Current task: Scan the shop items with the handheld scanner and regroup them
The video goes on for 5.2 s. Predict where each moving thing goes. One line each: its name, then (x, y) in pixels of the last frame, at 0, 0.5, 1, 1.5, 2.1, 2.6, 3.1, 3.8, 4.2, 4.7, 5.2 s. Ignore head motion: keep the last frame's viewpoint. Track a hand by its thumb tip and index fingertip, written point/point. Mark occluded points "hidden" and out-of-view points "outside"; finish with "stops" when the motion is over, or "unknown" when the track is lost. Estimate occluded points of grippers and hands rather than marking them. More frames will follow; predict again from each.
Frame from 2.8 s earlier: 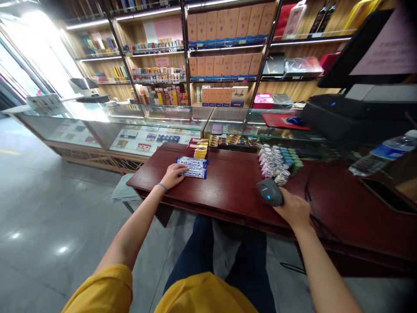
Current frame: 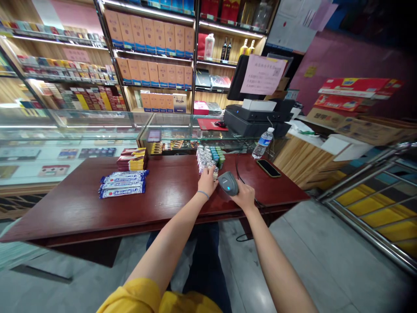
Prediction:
gray handheld barcode scanner: (229, 183) (221, 182) (191, 185) (190, 192) (187, 189) (168, 179) (155, 177) (156, 176) (157, 175) (174, 176) (208, 182)
small white wrapped bottle: (214, 172) (191, 169) (159, 171) (162, 170) (159, 168) (108, 165) (112, 160) (116, 155) stops
left hand: (216, 180)/(216, 167) (194, 175)/(185, 161) (158, 172)/(161, 167) (158, 172)/(162, 167) (155, 171)/(158, 165) (110, 167)/(109, 160) unknown
right hand: (231, 189)/(233, 181) (222, 186)/(225, 179) (195, 187)/(196, 179) (193, 194)/(193, 183) (192, 192)/(191, 183) (171, 182)/(173, 174) (160, 178)/(159, 171) (160, 178)/(159, 171) (161, 178)/(161, 171) (177, 179)/(178, 172) (210, 185)/(212, 177)

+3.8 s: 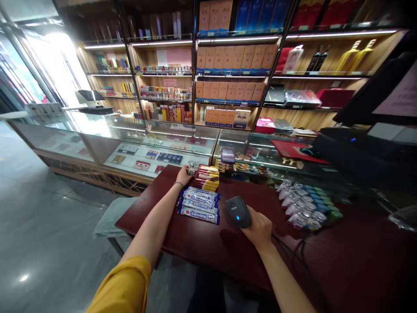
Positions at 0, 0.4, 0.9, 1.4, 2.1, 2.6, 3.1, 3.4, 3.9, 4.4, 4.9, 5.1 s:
gray handheld barcode scanner: (238, 212) (239, 211) (264, 222) (325, 254) (343, 264) (338, 261) (303, 242) (279, 239) (272, 248) (273, 242) (267, 235) (266, 235)
small white wrapped bottle: hidden hidden hidden hidden (300, 219) (294, 218) (250, 207) (243, 201) (243, 201) (242, 198) (187, 175) (182, 175)
left hand: (195, 177)/(190, 169) (188, 174)/(184, 165) (214, 187)/(211, 179) (272, 215)/(266, 203) (307, 232)/(303, 209) (300, 228)/(296, 209) (253, 212)/(245, 196) (244, 204)/(240, 193) (242, 203)/(241, 195) (243, 204)/(236, 189) (193, 180)/(186, 171) (187, 180)/(179, 172)
right hand: (243, 216)/(243, 206) (244, 216)/(245, 207) (268, 228)/(271, 218) (330, 263)/(334, 250) (348, 272)/(354, 260) (345, 271)/(349, 258) (308, 250)/(312, 238) (284, 247)/(287, 232) (279, 255)/(278, 240) (281, 249)/(279, 233) (273, 239)/(272, 228) (273, 240)/(272, 228)

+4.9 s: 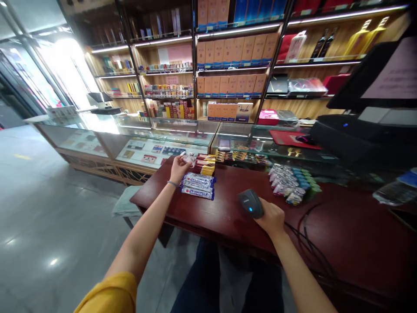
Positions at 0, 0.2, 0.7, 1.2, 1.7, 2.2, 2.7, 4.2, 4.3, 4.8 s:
gray handheld barcode scanner: (251, 204) (251, 204) (252, 204) (253, 204) (253, 204) (254, 204) (293, 210) (327, 222) (315, 218) (270, 215)
small white wrapped bottle: (295, 197) (295, 197) (295, 197) (295, 197) (295, 197) (295, 197) hidden (278, 192) (267, 189) (242, 183)
left hand: (191, 163)/(186, 157) (187, 165)/(181, 159) (193, 167)/(187, 161) (192, 168)/(187, 162) (192, 166)/(189, 161) (192, 160)/(189, 154) (245, 175)/(243, 166) (284, 201)/(275, 184) (271, 196)/(261, 179) (242, 184)/(240, 174)
right hand: (256, 207)/(256, 198) (256, 208)/(256, 198) (257, 206)/(258, 198) (257, 206)/(257, 197) (256, 206)/(257, 198) (259, 207)/(259, 198) (296, 217)/(300, 206) (329, 229)/(335, 220) (319, 225)/(324, 216) (276, 220)/(277, 208)

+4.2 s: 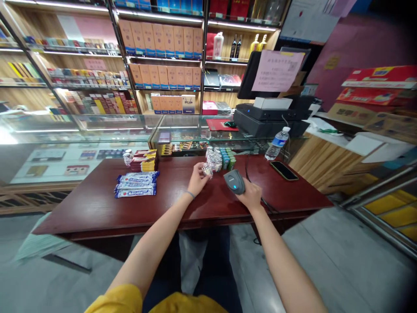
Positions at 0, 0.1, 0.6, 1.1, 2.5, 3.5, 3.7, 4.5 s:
gray handheld barcode scanner: (235, 183) (228, 182) (200, 191) (200, 193) (198, 184) (196, 185) (197, 184) (225, 185)
small white wrapped bottle: (207, 170) (198, 170) (178, 170) (178, 170) hidden (125, 163) stops
left hand: (210, 176)/(203, 164) (200, 175)/(193, 163) (176, 171)/(176, 163) (176, 172)/(176, 164) unknown
right hand: (236, 187)/(239, 179) (230, 186)/(233, 179) (205, 193)/(204, 183) (204, 195)/(203, 185) (201, 185)/(201, 177) (200, 187)/(199, 179) (202, 186)/(200, 178) (227, 189)/(229, 181)

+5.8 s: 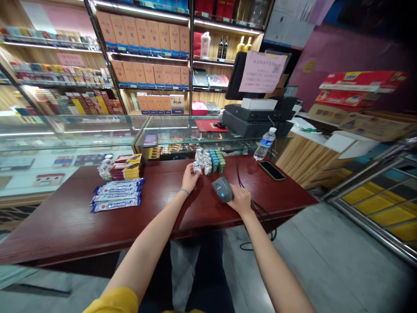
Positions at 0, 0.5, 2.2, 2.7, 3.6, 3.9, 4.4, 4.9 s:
gray handheld barcode scanner: (223, 190) (201, 190) (183, 196) (182, 197) (171, 193) (176, 191) (200, 188) (225, 185)
small white wrapped bottle: (197, 168) (161, 176) hidden (93, 178) (100, 178) stops
left hand: (201, 173)/(196, 165) (159, 177)/(161, 171) unknown
right hand: (226, 194)/(227, 186) (204, 194)/(204, 184) (187, 199)/(185, 190) (185, 198)/(185, 190) (175, 195)/(174, 186) (180, 193)/(179, 185) (202, 193)/(203, 183) (226, 190)/(228, 182)

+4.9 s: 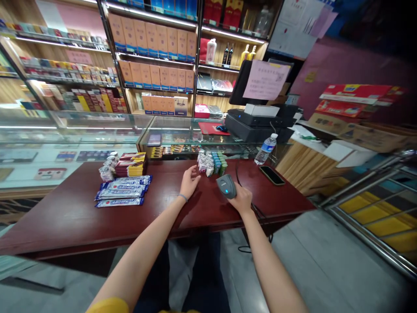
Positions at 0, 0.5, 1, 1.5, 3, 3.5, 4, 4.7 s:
gray handheld barcode scanner: (227, 186) (225, 188) (226, 187) (208, 179) (184, 191) (174, 187) (162, 193) (165, 192)
small white wrapped bottle: (209, 171) (210, 170) (209, 168) (172, 170) (111, 169) (85, 182) (94, 182) (100, 180)
left hand: (199, 177)/(196, 167) (214, 178)/(210, 162) (212, 173)/(207, 165) (170, 173)/(165, 163) (114, 171)/(113, 162) (92, 187)/(83, 181) (101, 189)/(93, 181) (106, 187)/(96, 178)
right hand: (228, 191)/(231, 183) (228, 192)/(230, 184) (228, 192)/(231, 184) (208, 184)/(212, 176) (188, 193)/(188, 185) (177, 191)/(178, 182) (167, 196)/(167, 188) (168, 196)/(169, 187)

